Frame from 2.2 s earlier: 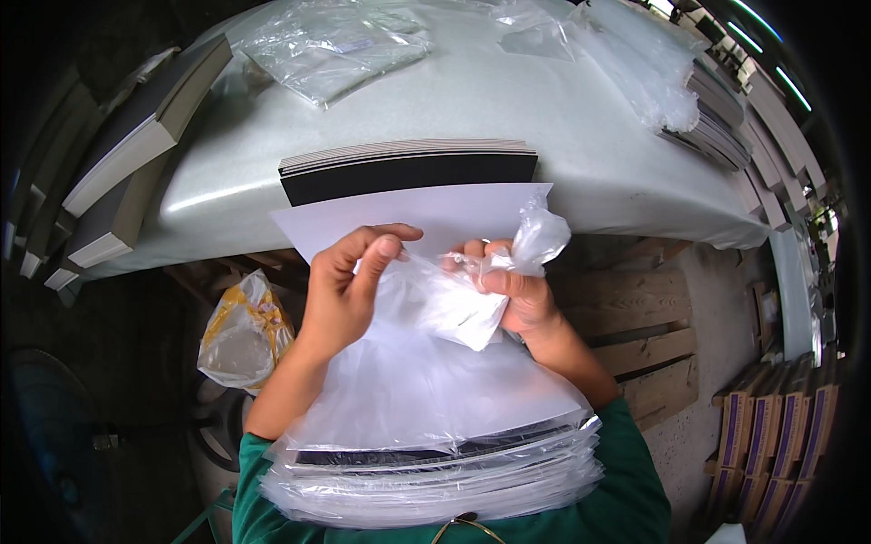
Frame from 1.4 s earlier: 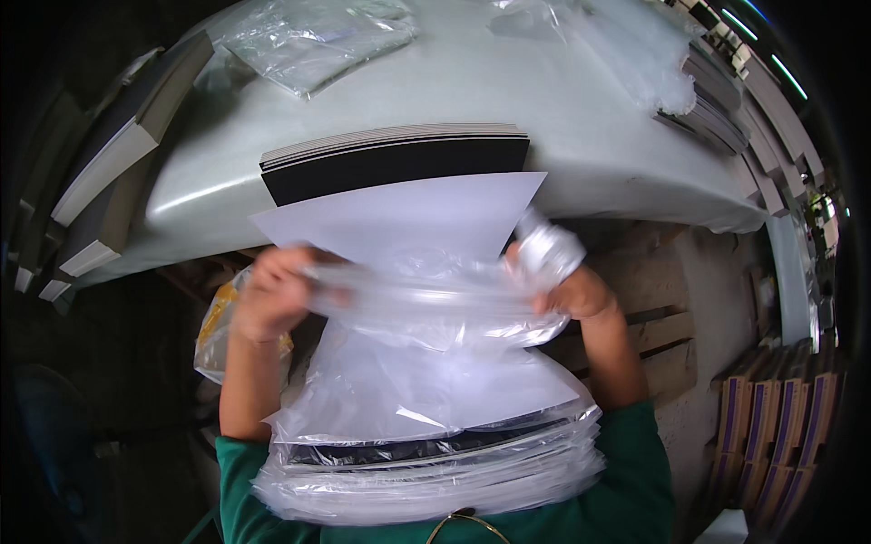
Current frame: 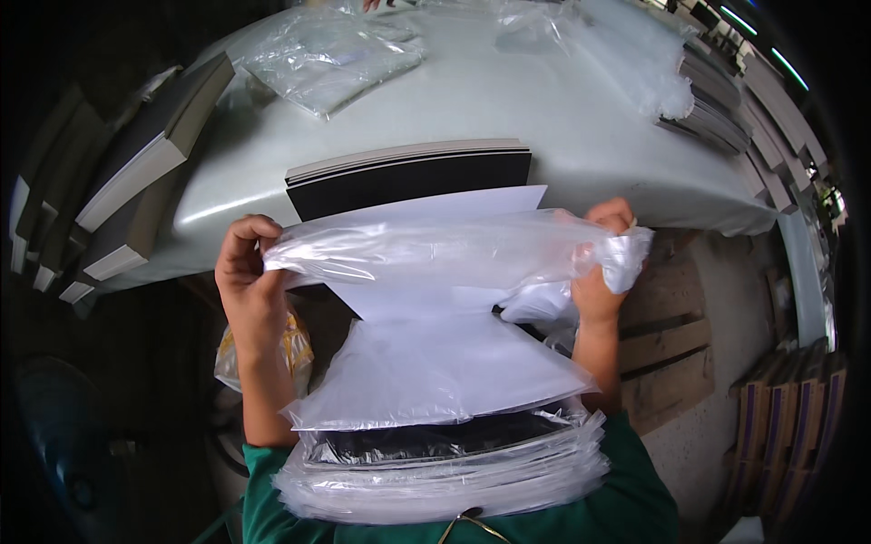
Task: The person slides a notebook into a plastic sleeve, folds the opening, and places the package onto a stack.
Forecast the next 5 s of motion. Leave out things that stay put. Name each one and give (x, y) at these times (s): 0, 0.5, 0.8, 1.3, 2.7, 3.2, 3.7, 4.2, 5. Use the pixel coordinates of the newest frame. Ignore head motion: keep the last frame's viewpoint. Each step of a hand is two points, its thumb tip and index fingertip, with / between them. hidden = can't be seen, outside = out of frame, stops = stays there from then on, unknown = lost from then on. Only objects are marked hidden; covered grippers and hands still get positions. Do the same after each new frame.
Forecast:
bunch of clear plastic sleeves: (610, 265) (580, 254) (611, 268) (516, 290) (469, 260) (490, 277) (522, 254) (530, 281) (565, 251)
thin black and white notebook: (415, 265) (414, 260) (446, 350) (431, 367) (448, 400) stops
thin black and white notebook: hidden hidden (423, 218) (423, 218) (423, 218) (423, 218) (423, 218) (423, 218) (407, 253)
clear plastic sleeve: (429, 252) (418, 225) (450, 331) (431, 374) (448, 400) stops
clear plastic sleeve: hidden hidden hidden hidden hidden hidden (475, 308) (419, 278) (403, 266)
left hand: (291, 252)/(280, 226) (290, 236)/(291, 213) (311, 335)/(322, 323) (361, 325)/(364, 326) (409, 265)/(413, 270) (312, 226)/(341, 242) (432, 360)/(434, 353) (296, 274)/(321, 277) (295, 288)/(299, 247)
right hand: (570, 229)/(585, 238) (558, 216)/(547, 191) (570, 295)/(557, 277) (508, 292)/(505, 291) (449, 250)/(440, 243) (482, 269)/(471, 261) (511, 258)/(504, 248) (541, 282)/(521, 272) (559, 235)/(551, 204)

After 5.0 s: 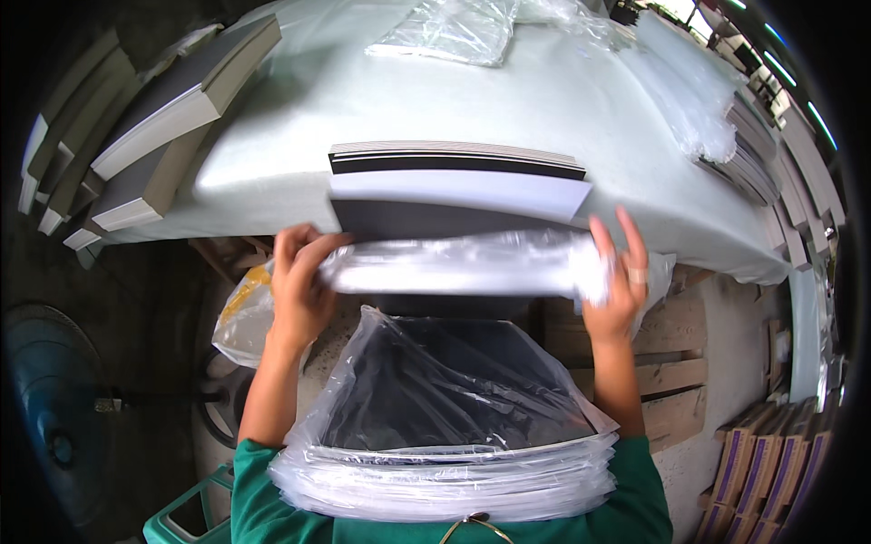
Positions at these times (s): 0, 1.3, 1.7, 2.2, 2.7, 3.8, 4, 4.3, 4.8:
bunch of clear plastic sleeves: (602, 275) (635, 298) (603, 333) (606, 332) (574, 328) (575, 283) (524, 250) (525, 242) (523, 252)
thin black and white notebook: (456, 252) (514, 325) (514, 338) (500, 333) (458, 383) (463, 392) stops
clear plastic sleeve: (456, 265) (477, 324) (476, 361) (476, 339) (448, 386) (463, 393) stops
left hand: (322, 268)/(337, 226) (373, 282)/(376, 258) (385, 294)/(388, 257) (358, 290)/(362, 270) (399, 325)/(406, 311) (422, 300)/(423, 272) (491, 254)/(491, 258) (473, 244)/(468, 251) (477, 256)/(471, 258)
right hand: (597, 258)/(596, 227) (631, 275)/(612, 279) (582, 321)/(588, 309) (598, 343)/(583, 317) (558, 328)/(543, 332) (602, 254)/(530, 218) (529, 249)/(490, 203) (520, 237)/(506, 218) (508, 241)/(503, 232)

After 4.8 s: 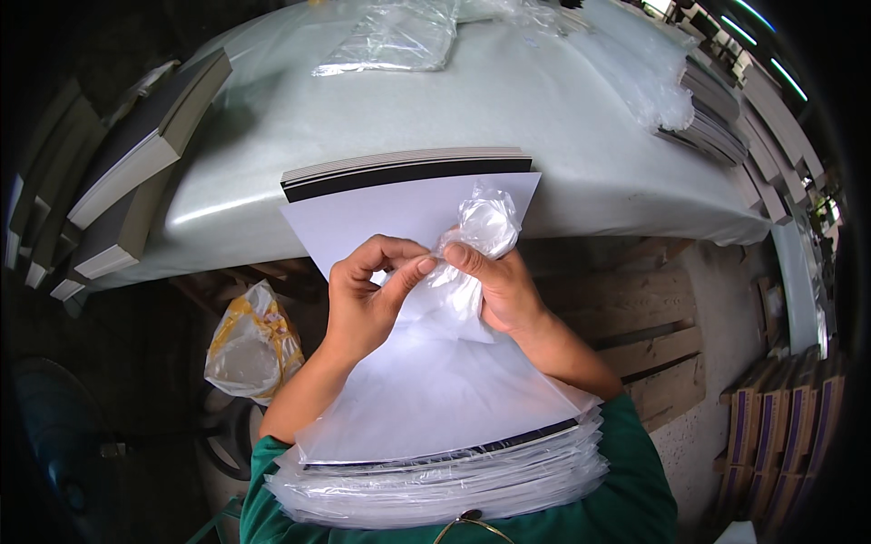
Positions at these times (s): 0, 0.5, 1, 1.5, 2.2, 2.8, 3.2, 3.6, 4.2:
bunch of clear plastic sleeves: (474, 252) (537, 265) (537, 277) (601, 248) (551, 298) (504, 276) (457, 258) (452, 264) (462, 264)
thin black and white notebook: (401, 220) (401, 220) (401, 220) (401, 220) (435, 328) (427, 405) stops
clear plastic sleeve: hidden (474, 324) (420, 293) (425, 288) (436, 328) (427, 405) stops
left hand: (427, 263)/(423, 265) (427, 352)/(427, 353) (292, 248)/(314, 249) (283, 324)/(291, 279) (346, 317)/(351, 316) (475, 353)/(474, 298) (427, 260)/(419, 262) (405, 256)/(406, 257) (408, 259)/(406, 265)
right hand: (455, 244)/(451, 235) (550, 256)/(532, 238) (534, 295)/(517, 273) (566, 236)/(579, 227) (516, 308)/(507, 304) (569, 217)/(429, 199) (457, 242)/(435, 218) (446, 250)/(439, 224) (454, 250)/(447, 233)

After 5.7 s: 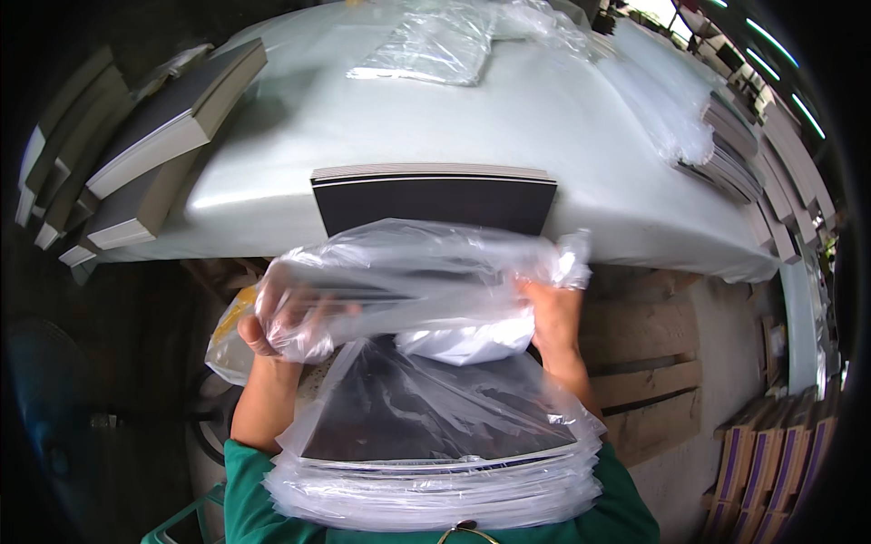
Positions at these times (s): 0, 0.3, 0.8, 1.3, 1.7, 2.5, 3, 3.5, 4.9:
bunch of clear plastic sleeves: (544, 286) (541, 268) (602, 324) (551, 331) (526, 340) (502, 285) (509, 281) (575, 290) (619, 325)
thin black and white notebook: (435, 215) (419, 260) (434, 297) (449, 387) (430, 402) (445, 416) stops
thin black and white notebook: hidden hidden (445, 242) (445, 242) (445, 242) (445, 242) (445, 242) (445, 242) (444, 360)
clear plastic sleeve: (401, 283) (426, 227) (440, 302) (444, 391) (428, 403) (445, 416) stops
clear plastic sleeve: hidden hidden hidden hidden hidden hidden hidden (507, 334) (449, 345)
left hand: (263, 331)/(279, 284) (311, 241)/(326, 195) (328, 274)/(339, 282) (322, 391)/(349, 380) (357, 338)/(359, 334) (457, 283)/(451, 278) (454, 286)/(446, 294) (432, 367)/(429, 366) (324, 328)/(330, 322)
right hand: (543, 269)/(553, 238) (565, 228)/(556, 186) (586, 312)/(589, 282) (530, 345)/(519, 335) (516, 349)/(507, 346) (488, 273)/(463, 255) (495, 273)/(484, 267) (543, 305)/(540, 291) (593, 347)/(585, 329)

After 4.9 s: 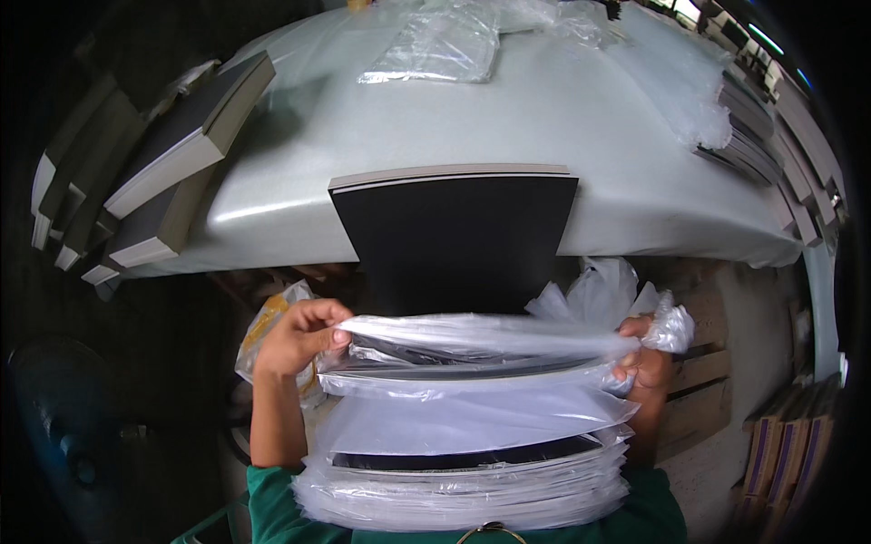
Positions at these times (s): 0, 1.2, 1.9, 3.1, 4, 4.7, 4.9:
bunch of clear plastic sleeves: (646, 320) (519, 266) (530, 290) (589, 285) (580, 298) (566, 283) (598, 291)
thin black and white notebook: (470, 364) (473, 414) stops
thin black and white notebook: (456, 245) (456, 245) (456, 245) (456, 245) (459, 260) (451, 249) (449, 283)
clear plastic sleeve: (474, 351) (473, 414) stops
left hand: (348, 337)/(354, 331) (465, 270)/(461, 275) (461, 278)/(459, 285) (293, 346)/(307, 319) (340, 278)/(333, 245) (352, 268)/(321, 228) (331, 278)/(308, 266)
right hand: (621, 343)/(612, 325) (494, 266)/(490, 239) (511, 279)/(504, 275) (586, 260)/(593, 233) (590, 274)/(585, 235) (568, 279)/(600, 218) (582, 288)/(610, 244)

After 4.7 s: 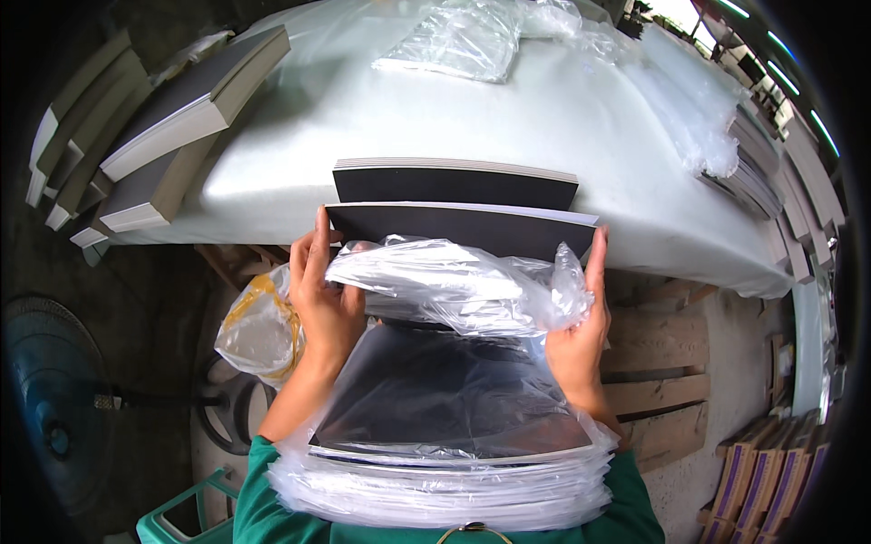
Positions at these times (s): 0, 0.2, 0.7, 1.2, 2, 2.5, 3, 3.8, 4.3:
bunch of clear plastic sleeves: (565, 292) (595, 304) (573, 324) (579, 315) (510, 263) (521, 264) (516, 265) (603, 284) (609, 303)
thin black and white notebook: (456, 245) (452, 279) (455, 335) (449, 392) (466, 402) stops
clear plastic sleeve: (442, 283) (445, 299) (453, 340) (449, 392) (466, 402) stops
clear plastic sleeve: hidden hidden hidden hidden hidden hidden hidden (514, 337) (468, 317)
left hand: (352, 253)/(326, 208) (330, 260)/(309, 245) (365, 311)/(376, 307) (378, 331)/(380, 325) (469, 263)/(450, 253) (466, 266)/(458, 267) (444, 250)/(455, 264) (414, 318)/(427, 323) (368, 264)/(381, 277)
right hand: (566, 289)/(606, 233) (580, 299)/(613, 259) (564, 330)/(545, 314) (579, 283)/(552, 278) (497, 257)/(480, 244) (500, 255)/(497, 233) (501, 262)/(494, 239) (574, 305)/(572, 281) (587, 319)/(551, 265)

